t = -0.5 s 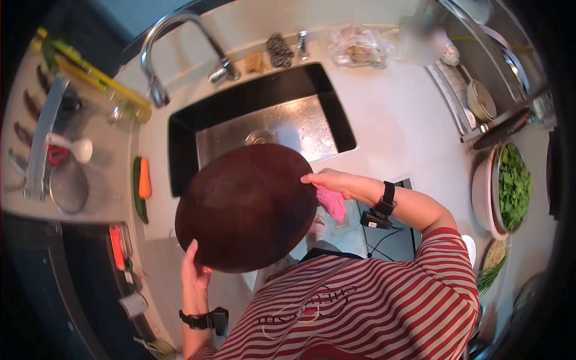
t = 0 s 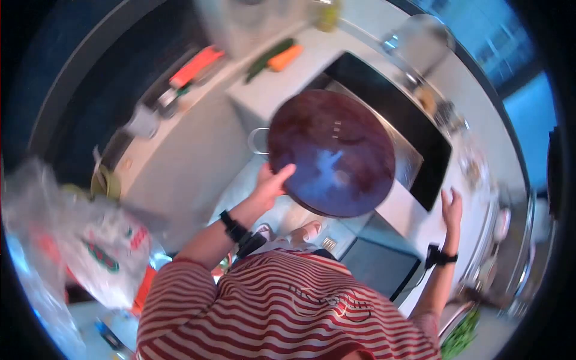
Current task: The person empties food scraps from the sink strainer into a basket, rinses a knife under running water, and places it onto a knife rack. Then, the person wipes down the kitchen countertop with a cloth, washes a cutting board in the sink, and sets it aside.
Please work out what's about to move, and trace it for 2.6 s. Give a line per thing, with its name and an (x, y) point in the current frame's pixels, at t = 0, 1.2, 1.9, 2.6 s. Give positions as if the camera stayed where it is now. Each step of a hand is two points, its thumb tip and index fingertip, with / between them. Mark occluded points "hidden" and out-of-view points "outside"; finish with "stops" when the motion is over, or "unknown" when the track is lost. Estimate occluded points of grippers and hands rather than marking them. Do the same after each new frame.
round dark wooden cutting board: (331, 153) (301, 173) (220, 191) (214, 194)
left hand: (294, 164)/(290, 158) (217, 172)/(229, 171) (193, 208)/(182, 214) (211, 200)/(208, 203)
right hand: (443, 190)/(453, 186) (325, 98)/(328, 104) (257, 180)/(260, 168) (325, 222)/(326, 225)

